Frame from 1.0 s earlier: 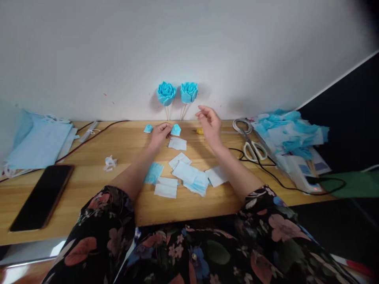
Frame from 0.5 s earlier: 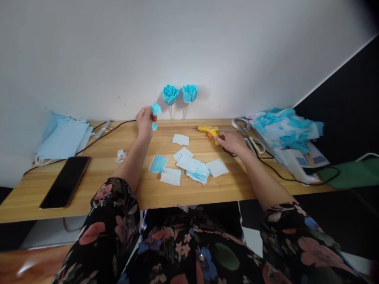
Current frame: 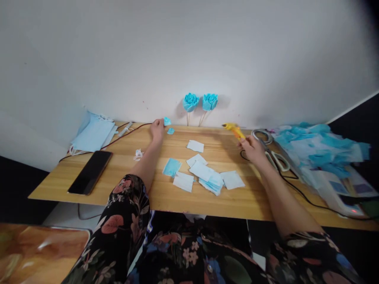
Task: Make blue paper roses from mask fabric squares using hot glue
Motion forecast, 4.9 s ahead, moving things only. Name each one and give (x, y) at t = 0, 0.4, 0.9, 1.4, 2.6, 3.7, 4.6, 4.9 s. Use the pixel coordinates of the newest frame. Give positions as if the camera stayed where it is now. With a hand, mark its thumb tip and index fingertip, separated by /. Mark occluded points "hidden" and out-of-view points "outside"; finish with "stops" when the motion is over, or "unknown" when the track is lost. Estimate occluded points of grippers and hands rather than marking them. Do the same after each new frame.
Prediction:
yellow hot glue gun: (227, 136) (226, 130) (205, 129) (192, 128) (186, 129) (189, 128) (200, 124) (240, 135)
left hand: (162, 119)/(163, 125) (167, 120)/(168, 125) (170, 117)/(169, 123) (166, 115)/(167, 121) (167, 119)/(168, 124) stops

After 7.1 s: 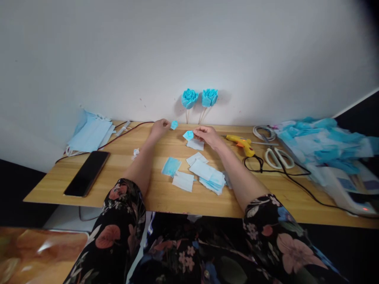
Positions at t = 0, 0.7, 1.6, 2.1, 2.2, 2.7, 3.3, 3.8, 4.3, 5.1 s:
small folded blue fabric petal: (174, 125) (185, 127) (187, 127) hidden hidden hidden hidden hidden hidden hidden
left hand: (169, 126)/(170, 127) (181, 127)/(179, 127) (184, 127)/(182, 128) (185, 126)/(182, 126) (186, 126)/(182, 125) (188, 126)/(187, 121) (191, 130)/(189, 118) (191, 131)/(191, 118) (190, 125)/(190, 118) (191, 127)/(187, 133)
right hand: (191, 131)/(194, 134) (192, 129)/(195, 134) (194, 127)/(195, 131) (194, 127)/(196, 130) (194, 126)/(196, 130) (194, 126)/(196, 130) (194, 125)/(196, 130) (192, 128)/(193, 119) stops

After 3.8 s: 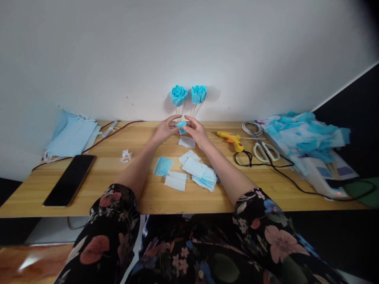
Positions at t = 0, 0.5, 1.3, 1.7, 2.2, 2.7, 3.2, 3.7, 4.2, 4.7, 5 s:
left hand: (182, 129)/(182, 116) (180, 123)/(180, 116) (181, 125)/(178, 132) stops

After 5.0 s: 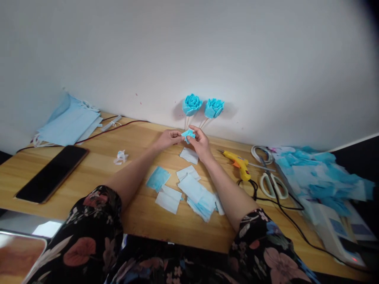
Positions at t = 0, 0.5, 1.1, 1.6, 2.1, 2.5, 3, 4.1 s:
right hand: (187, 136)/(188, 127) (193, 131)/(191, 126) (194, 130)/(193, 124) (193, 132)/(191, 128) (189, 135)/(188, 129) stops

